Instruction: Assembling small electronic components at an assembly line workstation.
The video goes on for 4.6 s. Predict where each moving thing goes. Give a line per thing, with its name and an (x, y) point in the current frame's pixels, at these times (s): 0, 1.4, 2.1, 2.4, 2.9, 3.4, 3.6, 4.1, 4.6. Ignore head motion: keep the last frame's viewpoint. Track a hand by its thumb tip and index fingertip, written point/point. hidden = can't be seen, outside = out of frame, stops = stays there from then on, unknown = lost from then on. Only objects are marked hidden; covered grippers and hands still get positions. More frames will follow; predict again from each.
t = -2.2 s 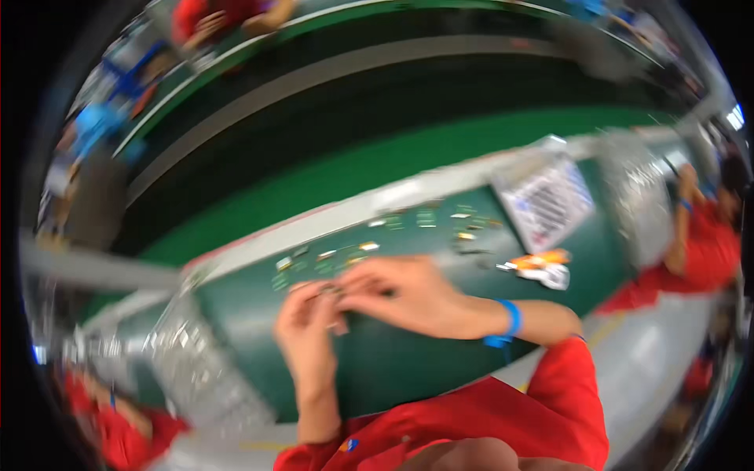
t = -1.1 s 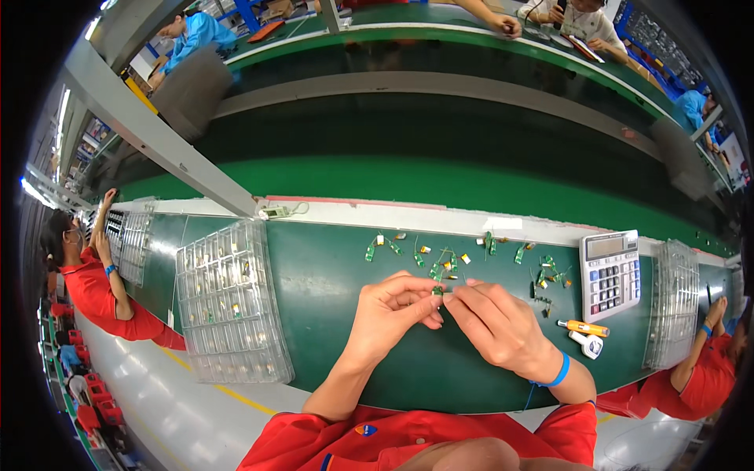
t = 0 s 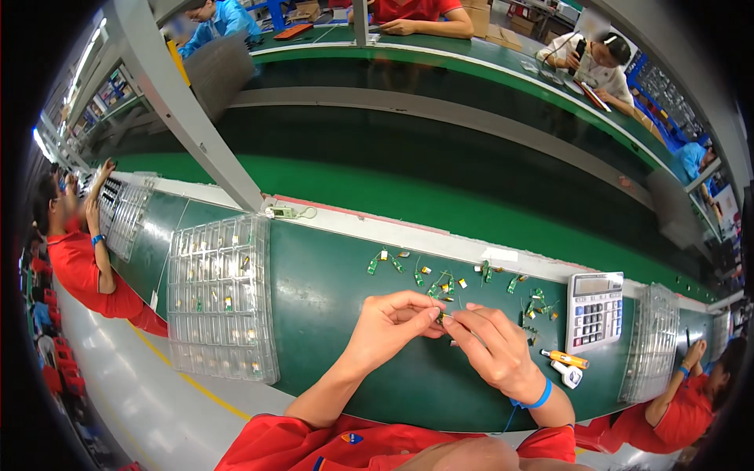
right hand: (463, 335)/(453, 319) (464, 329)/(466, 320) (469, 334)/(461, 324) (456, 328)/(463, 319) (454, 324)/(463, 317) (447, 328)/(465, 310) (445, 331)/(463, 313) (446, 329)/(463, 311) (446, 326)/(458, 313)

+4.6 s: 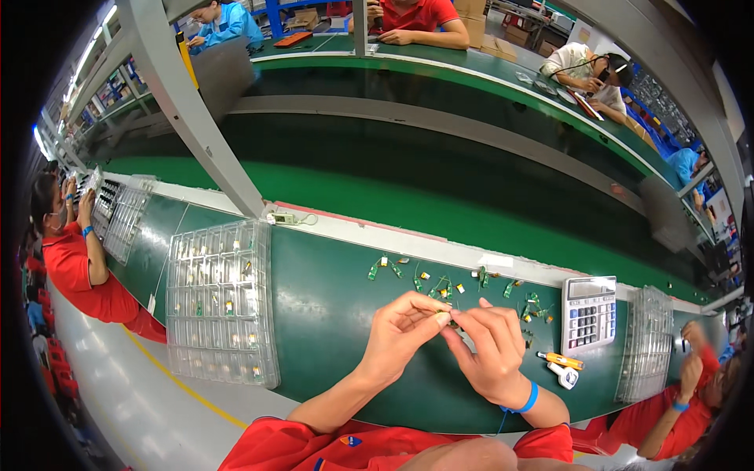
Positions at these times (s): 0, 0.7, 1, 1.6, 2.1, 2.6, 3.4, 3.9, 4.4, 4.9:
left hand: (441, 320)/(443, 311) (442, 322)/(446, 320) (445, 325)/(447, 325) (445, 331)/(447, 325) (442, 334)/(449, 327) (445, 339)/(449, 334) (449, 339)/(453, 333) (441, 323)/(444, 323) stops
right hand: (447, 328)/(458, 314) (452, 327)/(459, 316) (453, 329)/(459, 317) (457, 330)/(458, 317) (457, 334)/(453, 317) (457, 337)/(462, 322) (457, 341)/(464, 329) (450, 334)/(460, 319) stops

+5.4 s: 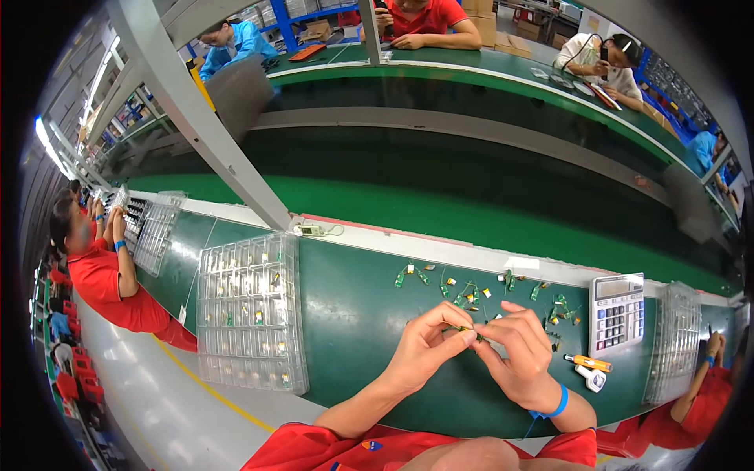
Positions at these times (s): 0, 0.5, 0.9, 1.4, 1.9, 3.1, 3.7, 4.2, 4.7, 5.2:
small green circuit board with battery and wire: (475, 334) (480, 330) (482, 336) (479, 335) (477, 334) (491, 327) (485, 332) (485, 343) stops
left hand: (470, 337)/(469, 334) (470, 329)/(472, 321) (468, 332)/(470, 326) (468, 336)/(471, 331) (466, 334)/(468, 330) (479, 347)/(484, 327) (472, 341)/(480, 323) (480, 354)/(483, 350) stops
right hand: (472, 342)/(481, 331) (480, 336)/(491, 325) (476, 343)/(486, 327) (475, 344)/(479, 341) (473, 342)/(473, 339) (494, 331)/(492, 316) (489, 338)/(489, 323) (484, 351)/(492, 338) (485, 350)/(494, 339) (515, 329)/(523, 328)

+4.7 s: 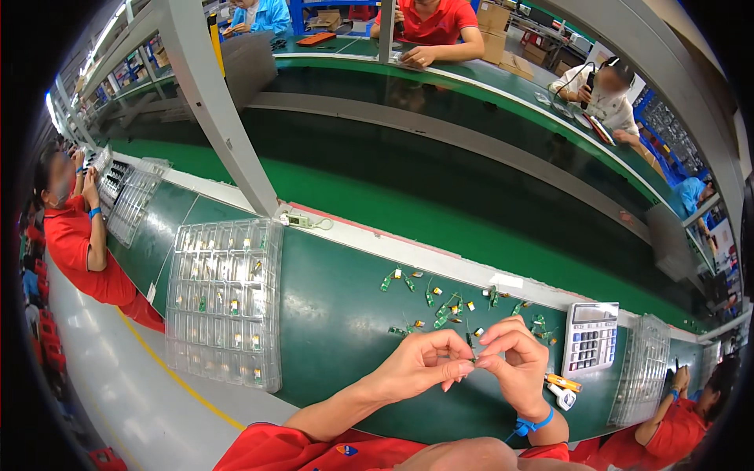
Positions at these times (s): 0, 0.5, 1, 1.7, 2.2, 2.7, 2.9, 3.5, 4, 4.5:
small green circuit board with battery and wire: (474, 358) (471, 360) (458, 332) (457, 344) (447, 336) (444, 332) (458, 340) (472, 351) stops
left hand: (467, 368)/(469, 363) (464, 364)/(466, 359) (453, 340)/(461, 319) (465, 353)/(474, 330) (454, 344)/(460, 348) (451, 341)/(460, 340) (460, 348)/(475, 331) (468, 370)/(495, 342) (475, 365)/(492, 348) (464, 354)/(486, 354)
right hand: (470, 363)/(481, 354) (502, 346)/(510, 345) (471, 337)/(469, 329) (471, 346)/(462, 343) (458, 359)/(448, 356) (456, 354)/(449, 350) (462, 352)/(459, 344) (468, 358)/(455, 354) (469, 356)/(459, 349) (473, 363)/(449, 380)

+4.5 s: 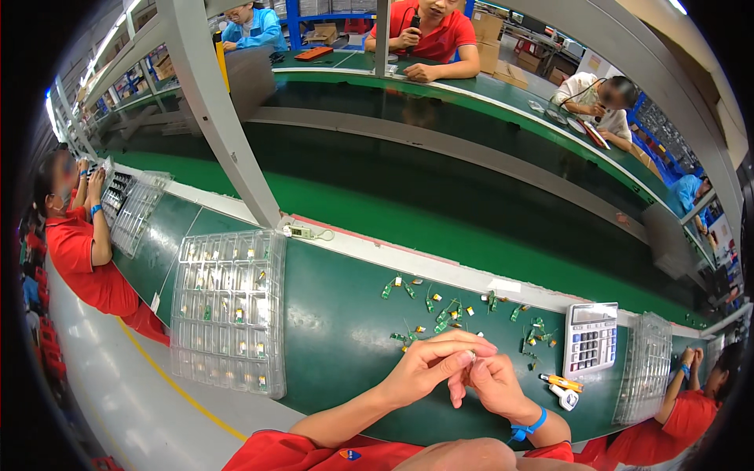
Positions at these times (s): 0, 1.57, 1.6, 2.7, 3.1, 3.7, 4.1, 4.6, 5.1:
small green circuit board with battery and wire: (472, 357) (468, 352) (468, 353) (466, 355) (452, 338) (459, 346) (476, 349) (408, 357) (378, 362)
left hand: (464, 354)/(485, 354) (463, 358)/(471, 343) (464, 359)/(472, 344) (456, 355)/(461, 349) (442, 339)/(444, 330) (452, 342)/(455, 344) (466, 349)/(470, 352) (404, 362)/(408, 355) (363, 374)/(367, 364)
right hand: (473, 363)/(450, 381) (479, 359)/(486, 351) (480, 360)/(486, 352) (482, 338)/(480, 334) (462, 352)/(463, 337) (464, 356)/(470, 340) (466, 356)/(476, 342) (495, 438)/(530, 408) (377, 387)/(371, 375)

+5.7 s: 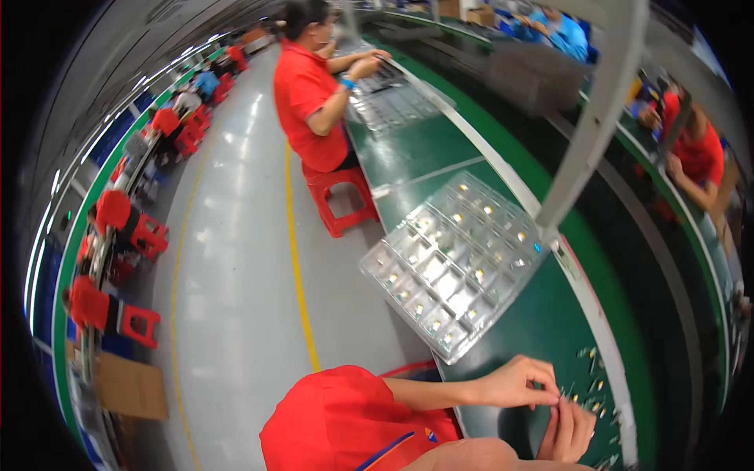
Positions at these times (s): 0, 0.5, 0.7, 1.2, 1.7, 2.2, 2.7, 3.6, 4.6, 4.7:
small green circuit board with battery and wire: (557, 398) (564, 396) (562, 398) (559, 394) (566, 401) (564, 402) (562, 403) (551, 412) (537, 422) (539, 428)
left hand: (550, 398)/(552, 397) (547, 368)/(555, 367) (547, 405)/(565, 392) (555, 387)/(554, 388) (556, 385)/(555, 379) (551, 385)/(551, 384) (553, 401)/(561, 392) (544, 411)/(550, 407) (534, 408)/(535, 407) (538, 383)/(543, 381)
right hand: (553, 406)/(561, 398) (557, 406)/(579, 397) (555, 407)/(582, 396) (554, 406)/(575, 396) (555, 408)/(576, 399) (556, 411)/(575, 400) (557, 410)/(575, 401) (555, 416)/(553, 427) (530, 430)/(522, 446) (534, 431)/(526, 447)

